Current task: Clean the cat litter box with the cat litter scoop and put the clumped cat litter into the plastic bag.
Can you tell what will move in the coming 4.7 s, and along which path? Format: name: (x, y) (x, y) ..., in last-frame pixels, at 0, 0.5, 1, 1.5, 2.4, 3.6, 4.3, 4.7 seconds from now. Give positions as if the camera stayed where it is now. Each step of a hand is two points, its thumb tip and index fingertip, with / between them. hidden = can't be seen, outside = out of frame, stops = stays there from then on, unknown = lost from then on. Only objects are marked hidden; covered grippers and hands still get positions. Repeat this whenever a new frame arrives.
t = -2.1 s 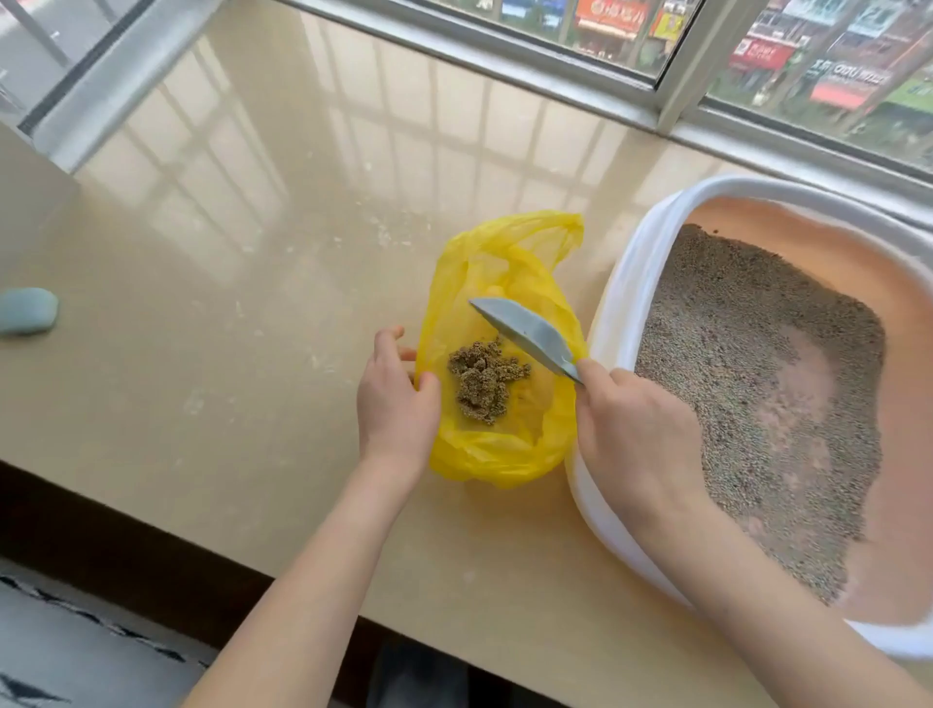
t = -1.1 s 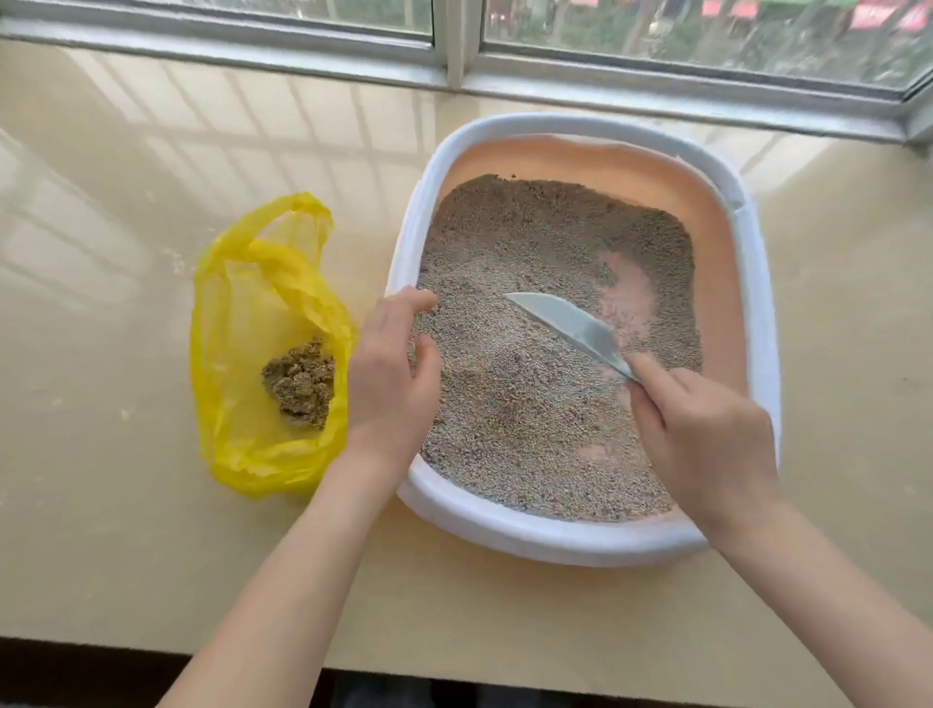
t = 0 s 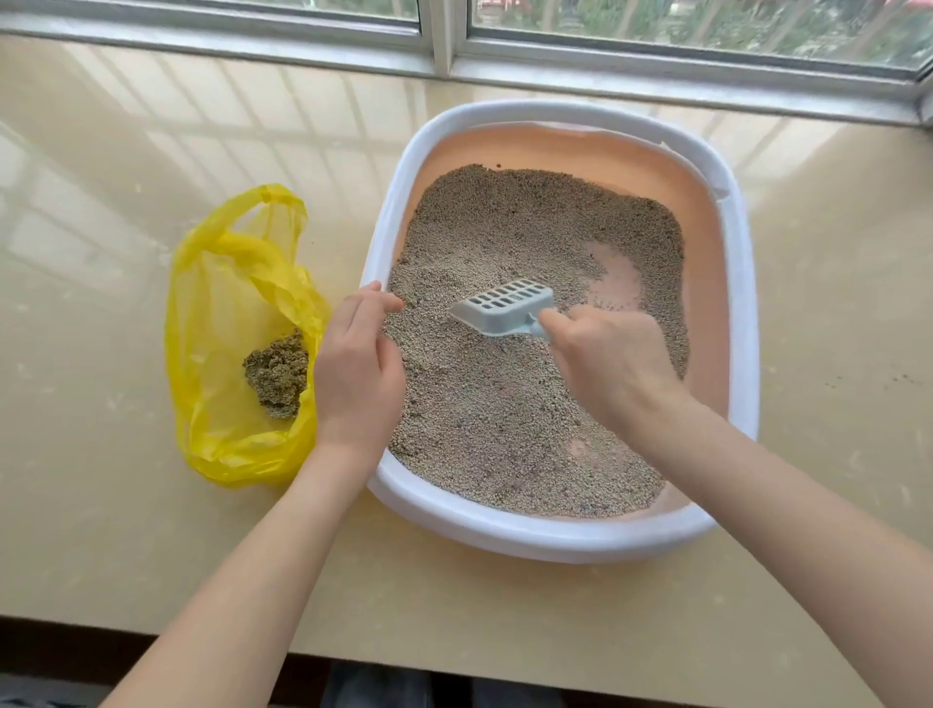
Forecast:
gray-blue litter scoop: (509, 309) (470, 292) (453, 229) (449, 288) (420, 371) (475, 295) (544, 330) (481, 356)
left hand: (371, 334)/(397, 306) (373, 332)/(395, 307) (372, 332)/(396, 308) (373, 332)/(397, 310) (359, 350)/(393, 304) stops
right hand: (572, 347)/(564, 344) (551, 323)/(529, 314) (498, 218)/(491, 233) (482, 238)/(499, 256) (460, 361)/(446, 351) (531, 285)/(533, 303) (595, 320)/(593, 336) (515, 355)/(508, 366)

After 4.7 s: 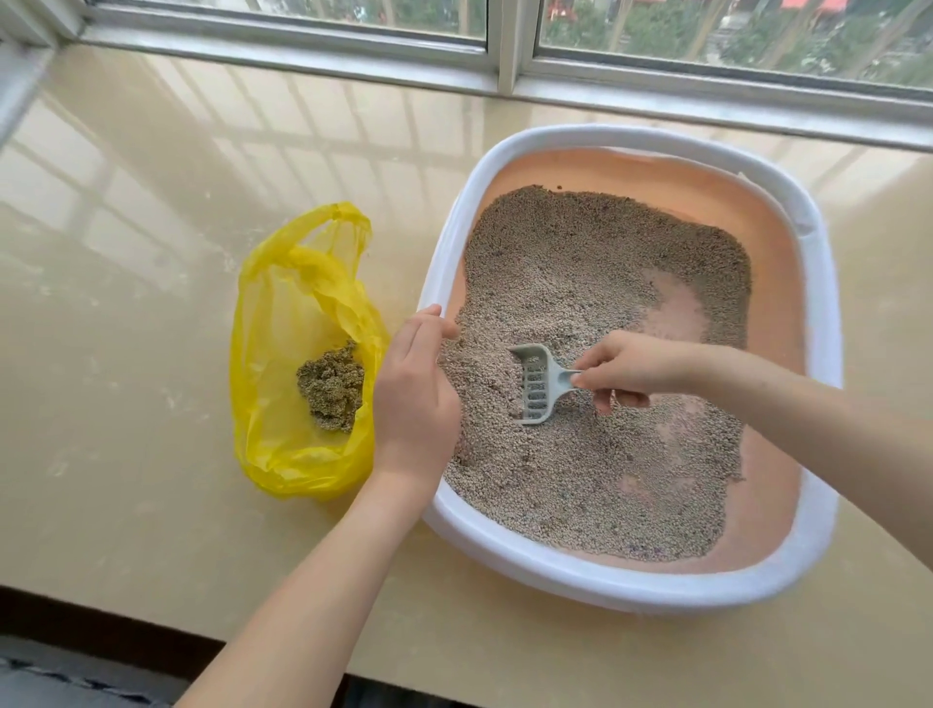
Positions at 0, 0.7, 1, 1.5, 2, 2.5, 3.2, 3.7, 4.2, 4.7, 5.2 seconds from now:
gray-blue litter scoop: (535, 382) (532, 380) (557, 379) (542, 390) (539, 393) (532, 389) (428, 314) (322, 348) (317, 330) (567, 349) (618, 468)
small clumps of cat litter: (552, 375) (550, 377) (550, 378) (542, 381) (535, 373) (524, 374) (461, 300) (374, 349) (315, 345) stops
left hand: (421, 370)/(453, 332) (419, 368)/(454, 330) (418, 370)/(454, 330) (419, 370)/(452, 332) (419, 369)/(452, 333) (420, 369)/(454, 333) (298, 347)/(306, 298) (247, 404)/(240, 371) (255, 405)/(230, 368) (403, 357)/(406, 318) (420, 365)/(437, 312)
right hand: (572, 385)/(562, 395) (572, 387)/(579, 424) (604, 398)/(611, 439) (594, 411)/(598, 452) (592, 411)/(596, 453) (582, 416)/(588, 459) (477, 354)/(479, 416) (392, 417)/(379, 414) (372, 376)/(386, 389) (620, 411)/(634, 439) (662, 459)/(707, 480)

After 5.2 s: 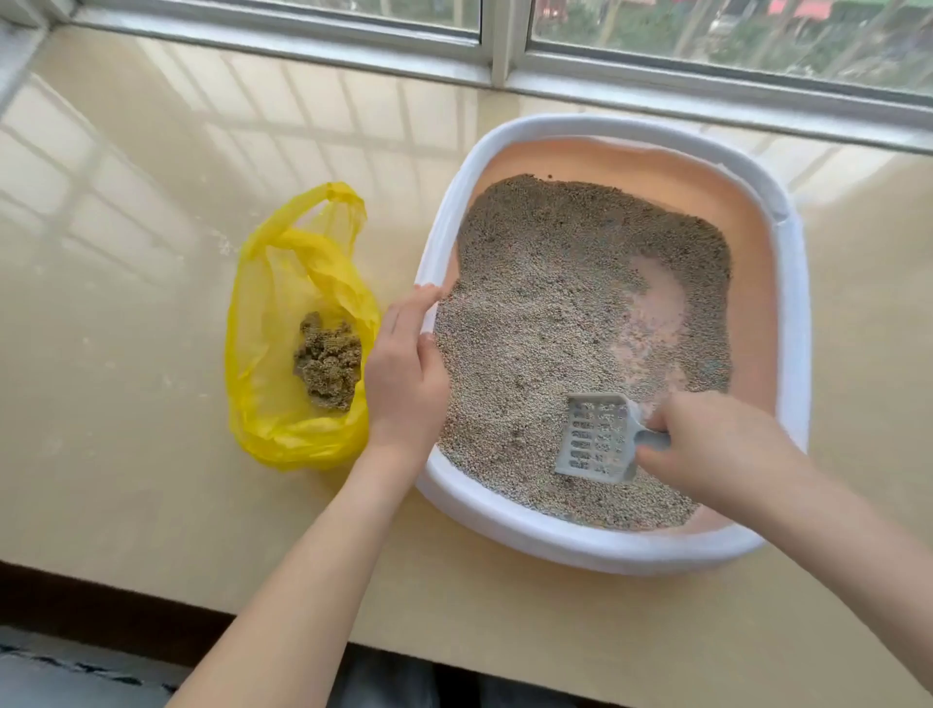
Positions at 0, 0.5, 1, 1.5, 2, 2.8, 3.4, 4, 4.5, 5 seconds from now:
gray-blue litter scoop: (604, 438) (508, 430) (622, 404) (517, 385) (570, 353) (568, 300) (533, 313) (476, 350) (504, 362) (510, 366)
right hand: (644, 429)/(685, 446) (540, 439)/(577, 459) (670, 424)/(703, 449) (535, 394)/(548, 426) (608, 386)/(625, 426) (591, 315)/(592, 333) (580, 325)/(608, 354) (512, 357)/(541, 384) (554, 383)/(558, 403) (555, 404)/(572, 439)

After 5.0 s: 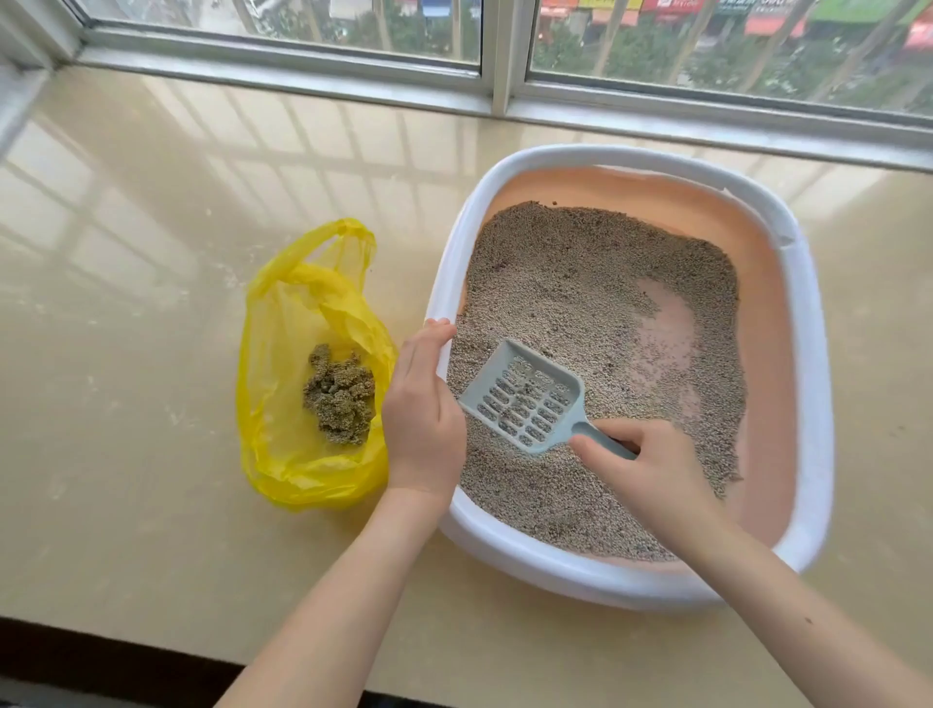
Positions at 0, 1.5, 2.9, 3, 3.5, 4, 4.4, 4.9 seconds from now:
gray-blue litter scoop: (528, 399) (331, 336) (648, 470) (691, 418) (664, 448) (698, 397) (662, 495) (690, 487)
left hand: (424, 377)/(448, 327) (259, 411)/(232, 368) (439, 385)/(458, 341) stops
right hand: (576, 437)/(596, 473) (372, 394)/(385, 418) (679, 439)/(724, 449) (719, 389)/(755, 399) (670, 409)/(710, 387) (702, 356)/(694, 342) (671, 450)/(696, 437) (711, 444)/(753, 425)

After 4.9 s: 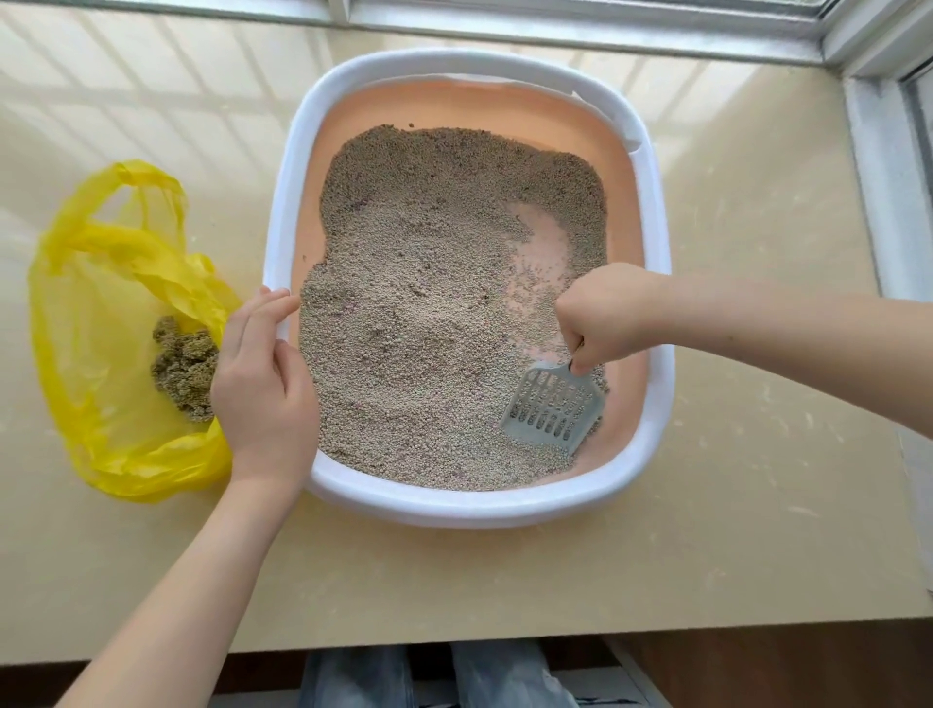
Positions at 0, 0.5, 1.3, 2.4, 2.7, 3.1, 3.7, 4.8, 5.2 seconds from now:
gray-blue litter scoop: (555, 406) (448, 397) (391, 412) (389, 420) (370, 405) (383, 339) (414, 387) (421, 381) (478, 352)
right hand: (574, 362)/(604, 338) (487, 382)/(507, 399) (418, 395)/(454, 420) (425, 412)/(455, 442) (410, 398)/(429, 430) (436, 348)/(445, 383) (438, 366)/(475, 386) (474, 381)/(501, 416) (525, 353)/(550, 391)

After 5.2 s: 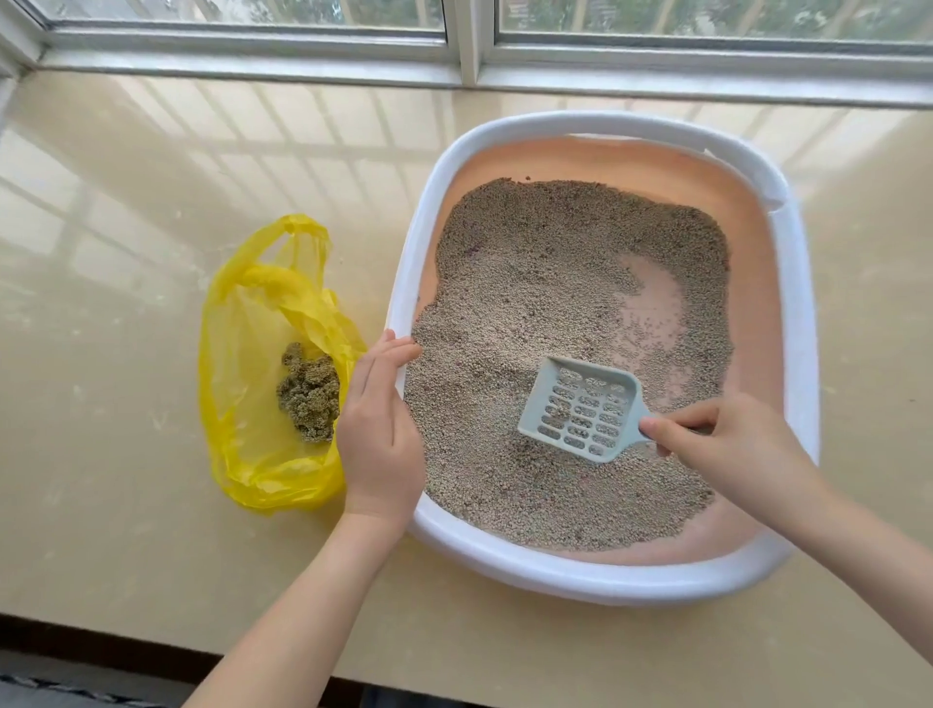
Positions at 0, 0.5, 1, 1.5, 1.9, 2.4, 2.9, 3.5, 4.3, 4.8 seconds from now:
gray-blue litter scoop: (586, 410) (547, 385) (502, 361) (519, 384) (513, 386) (383, 340) (274, 373) (291, 335) (557, 336) (474, 358)
left hand: (381, 392)/(413, 349) (381, 391)/(412, 350) (381, 388)/(413, 348) (383, 389)/(414, 348) (383, 391)/(414, 346) (260, 382)/(263, 339) (227, 414)/(191, 385) (218, 413)/(191, 387) (410, 373)/(412, 321) (398, 378)/(404, 318)
right hand: (639, 418)/(665, 461) (591, 387)/(621, 425) (545, 369)/(570, 406) (568, 400)/(582, 443) (563, 409)/(573, 457) (434, 368)/(446, 421) (358, 430)/(340, 432) (348, 385)/(352, 408) (602, 383)/(589, 395) (516, 358)/(534, 374)

